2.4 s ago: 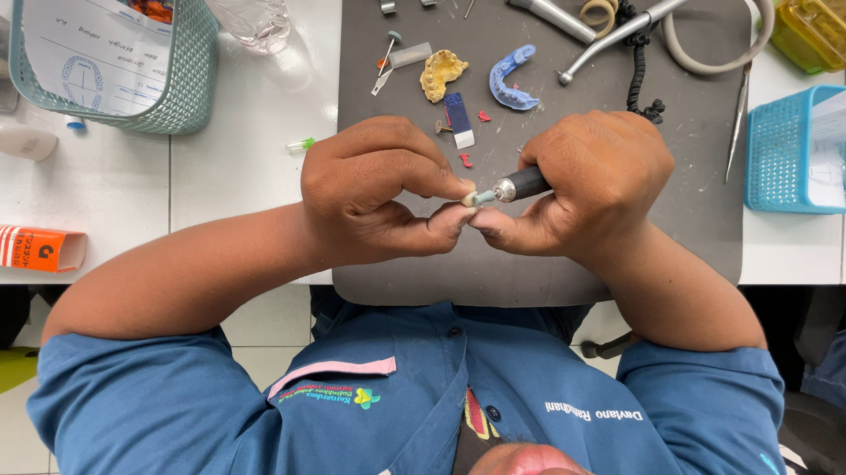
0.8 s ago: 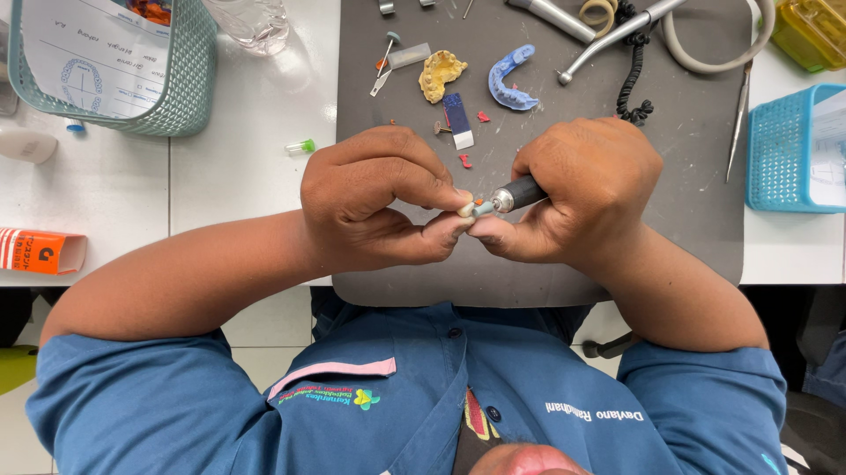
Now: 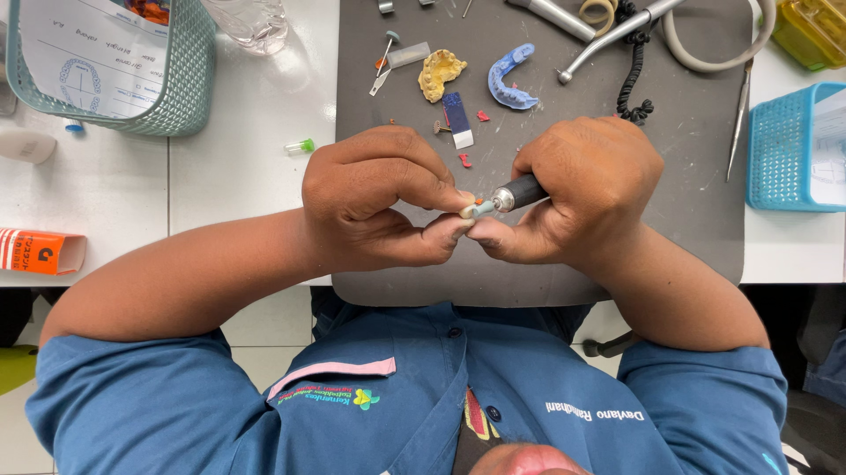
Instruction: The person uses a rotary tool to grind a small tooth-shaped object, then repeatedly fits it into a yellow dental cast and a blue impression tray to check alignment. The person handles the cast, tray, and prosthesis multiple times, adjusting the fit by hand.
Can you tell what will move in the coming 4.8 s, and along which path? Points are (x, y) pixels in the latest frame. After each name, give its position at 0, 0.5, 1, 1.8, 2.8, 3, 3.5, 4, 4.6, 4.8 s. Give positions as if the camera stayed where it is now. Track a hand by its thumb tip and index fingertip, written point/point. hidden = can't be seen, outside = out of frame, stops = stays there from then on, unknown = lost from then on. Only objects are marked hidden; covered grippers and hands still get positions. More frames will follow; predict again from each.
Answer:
black rotary handpiece: (525, 190) (522, 193) (522, 193) (532, 176) (512, 165) (507, 164) (526, 185) stops
small white tooth crown: (468, 211) (468, 213) (467, 211) (459, 193) (451, 147) (456, 145) (465, 122) (496, 79) (509, 56) (484, 77)
yellow dental cast: (439, 73) (439, 73) (439, 73) (439, 73) (439, 73) (439, 73) (439, 73) (439, 73) (450, 57) (451, 65)
left hand: (464, 218)/(458, 201) (465, 225)/(459, 204) (467, 222)/(459, 204) (454, 210)/(443, 189) (452, 165)/(437, 148) (453, 158)/(438, 145) (454, 131)/(458, 120) (447, 82)/(451, 48) (446, 69)/(439, 34) (459, 86)/(447, 47)
right hand: (463, 222)/(533, 179) (462, 225)/(531, 181) (458, 221)/(530, 181) (465, 209)/(538, 169) (528, 181)/(520, 157) (506, 178)/(508, 140) (477, 140)/(475, 114) (502, 87)/(516, 75) (512, 57)/(522, 48) (495, 81)/(503, 71)

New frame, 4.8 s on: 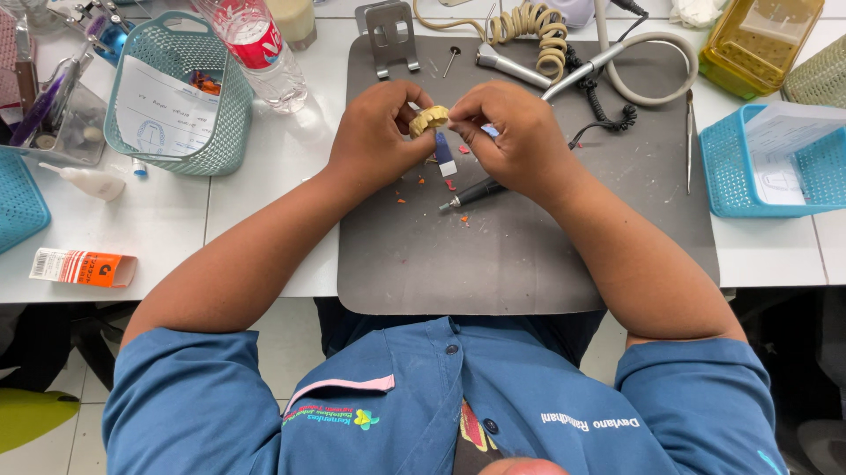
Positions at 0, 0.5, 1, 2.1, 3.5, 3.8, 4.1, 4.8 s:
small white tooth crown: (448, 121) hidden hidden hidden (440, 200) (443, 199) stops
yellow dental cast: (428, 120) (427, 136) (430, 136) (447, 163) (435, 195) (441, 189) (450, 187) (451, 188)
left hand: (436, 134)/(424, 108) (437, 148)/(426, 125) (433, 152)/(433, 119) (420, 130)/(445, 148) (444, 202)/(439, 176) (447, 199)/(442, 175) (445, 198)/(449, 173) (452, 197)/(451, 175)
right hand: (457, 124)/(460, 115) (449, 138)/(446, 129) (442, 142)/(449, 118) (461, 138)/(458, 140) (439, 199)/(449, 182) (444, 189)/(456, 185) (444, 192)/(468, 183) (444, 191)/(463, 173)

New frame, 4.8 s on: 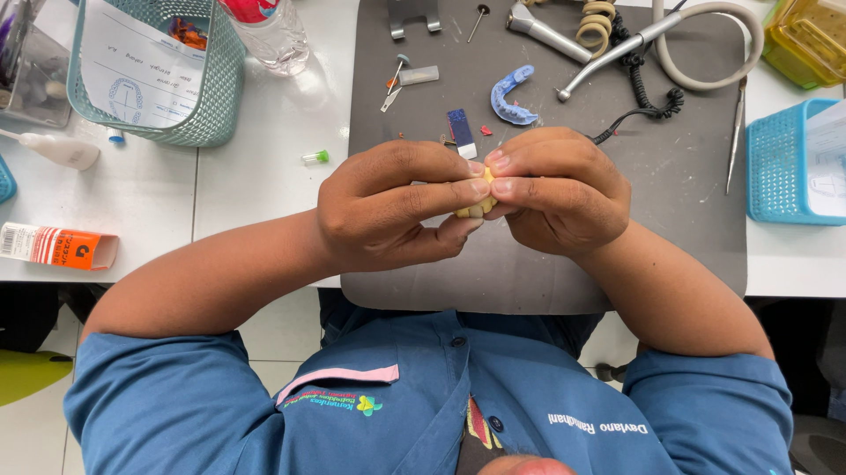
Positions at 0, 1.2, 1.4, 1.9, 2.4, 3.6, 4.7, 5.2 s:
yellow dental cast: (480, 198) (472, 117) (474, 122) (467, 122) (435, 86) (405, 75) (449, 143) (445, 143)
blue dental arch model: (506, 98) (514, 94) (520, 95) (507, 120) (497, 133) (509, 123) hidden hidden
blue and red articulating paper strip: (461, 132) (461, 132) (461, 132) (461, 132) (461, 132) (523, 94) (497, 134) (493, 139)
left hand: (479, 208)/(486, 189) (442, 110)/(474, 84) (448, 118)/(490, 84) (445, 122)/(491, 86) (409, 84)/(451, 49) (353, 50)/(431, 53) (461, 154)/(478, 151) (464, 153)/(477, 156)
right hand: (470, 198)/(497, 183) (526, 127)/(512, 62) (522, 125)/(513, 66) (510, 135)/(511, 99) (477, 165)/(504, 111) (536, 94)/(553, 98) (499, 141)/(499, 125) (492, 151)/(494, 125)

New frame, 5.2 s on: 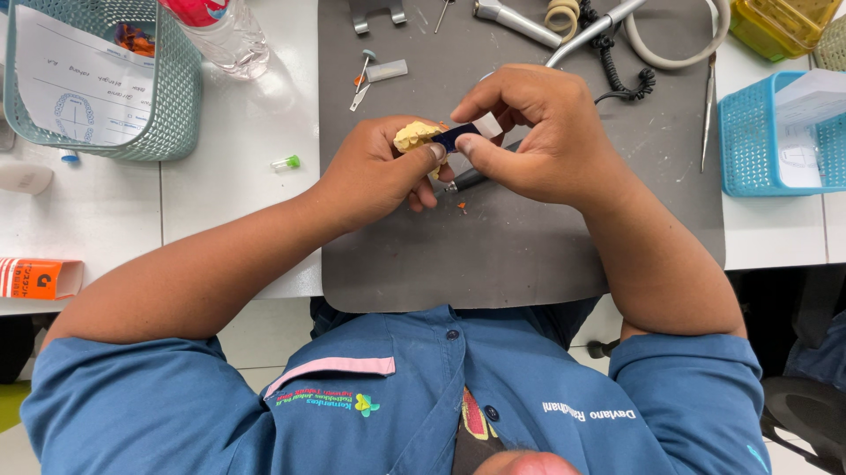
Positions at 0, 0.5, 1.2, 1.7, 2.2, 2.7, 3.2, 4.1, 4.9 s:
small white tooth crown: hidden hidden hidden hidden hidden (430, 128) (436, 141) (441, 147) (443, 157)
yellow dental cast: (418, 137) (412, 133) (378, 107) (392, 109) (415, 115) (424, 136) (428, 147) (432, 154) (429, 161)
blue dental arch model: hidden (492, 92) (430, 116) (430, 116) (442, 123) (447, 157) (452, 168) (455, 177) (424, 193)
blue and red articulating paper strip: (467, 132) (457, 120) (420, 75) (424, 63) (451, 64) (461, 116) (472, 132) (478, 146) (464, 179)
left hand: (439, 147)/(452, 149) (431, 136)/(445, 141) (406, 105)/(418, 84) (417, 115)/(416, 68) (413, 150)/(410, 59) (422, 172)/(427, 86) (426, 185)/(432, 102) (427, 197)/(439, 108) (448, 224)/(463, 127)
right hand: (467, 144)/(467, 117) (499, 133)/(498, 70) (423, 162)/(436, 82) (419, 165)/(446, 87) (431, 180)/(468, 89) (430, 200)/(473, 131) (424, 210)/(483, 141) (429, 213)/(485, 148) (453, 192)/(489, 181)

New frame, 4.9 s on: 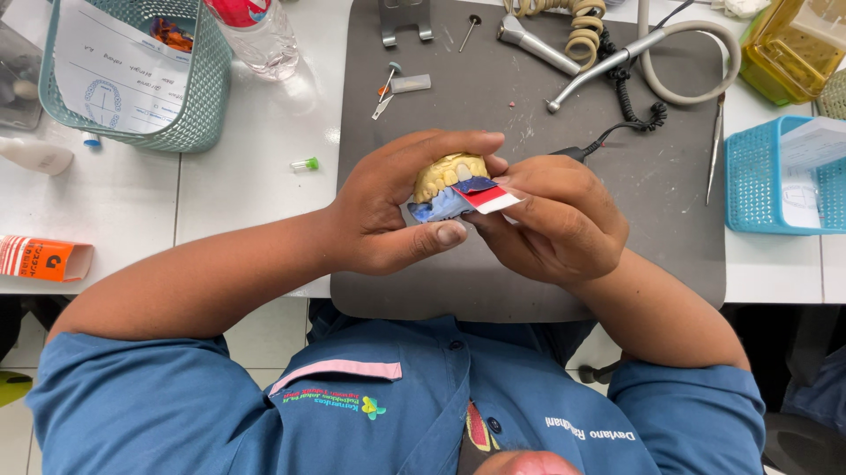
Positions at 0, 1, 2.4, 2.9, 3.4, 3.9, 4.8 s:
small white tooth crown: (463, 172) (464, 198) (469, 183) (471, 173) (472, 173) (466, 175) hidden
yellow dental cast: (449, 174) (449, 201) (463, 176) (462, 167) (456, 170) (448, 174) (435, 137)
blue dental arch model: (443, 206) (444, 230) (452, 200) (451, 191) (447, 195) (444, 196) (452, 153)
blue and red articulating paper strip: (485, 195) (499, 231) (471, 219) (477, 206) (486, 206) (486, 205) (490, 109)
left hand: (463, 237)/(485, 144) (479, 245)/(480, 165) (457, 245)/(480, 131) (450, 205)/(467, 143) (450, 201)/(465, 145) (446, 202)/(453, 152) (449, 173)/(441, 126)
right hand: (468, 205)/(507, 198) (464, 235)/(497, 220) (461, 213)/(499, 159) (483, 216)/(497, 151) (468, 205)/(486, 145) (468, 202)/(483, 194) (490, 141)/(502, 85)

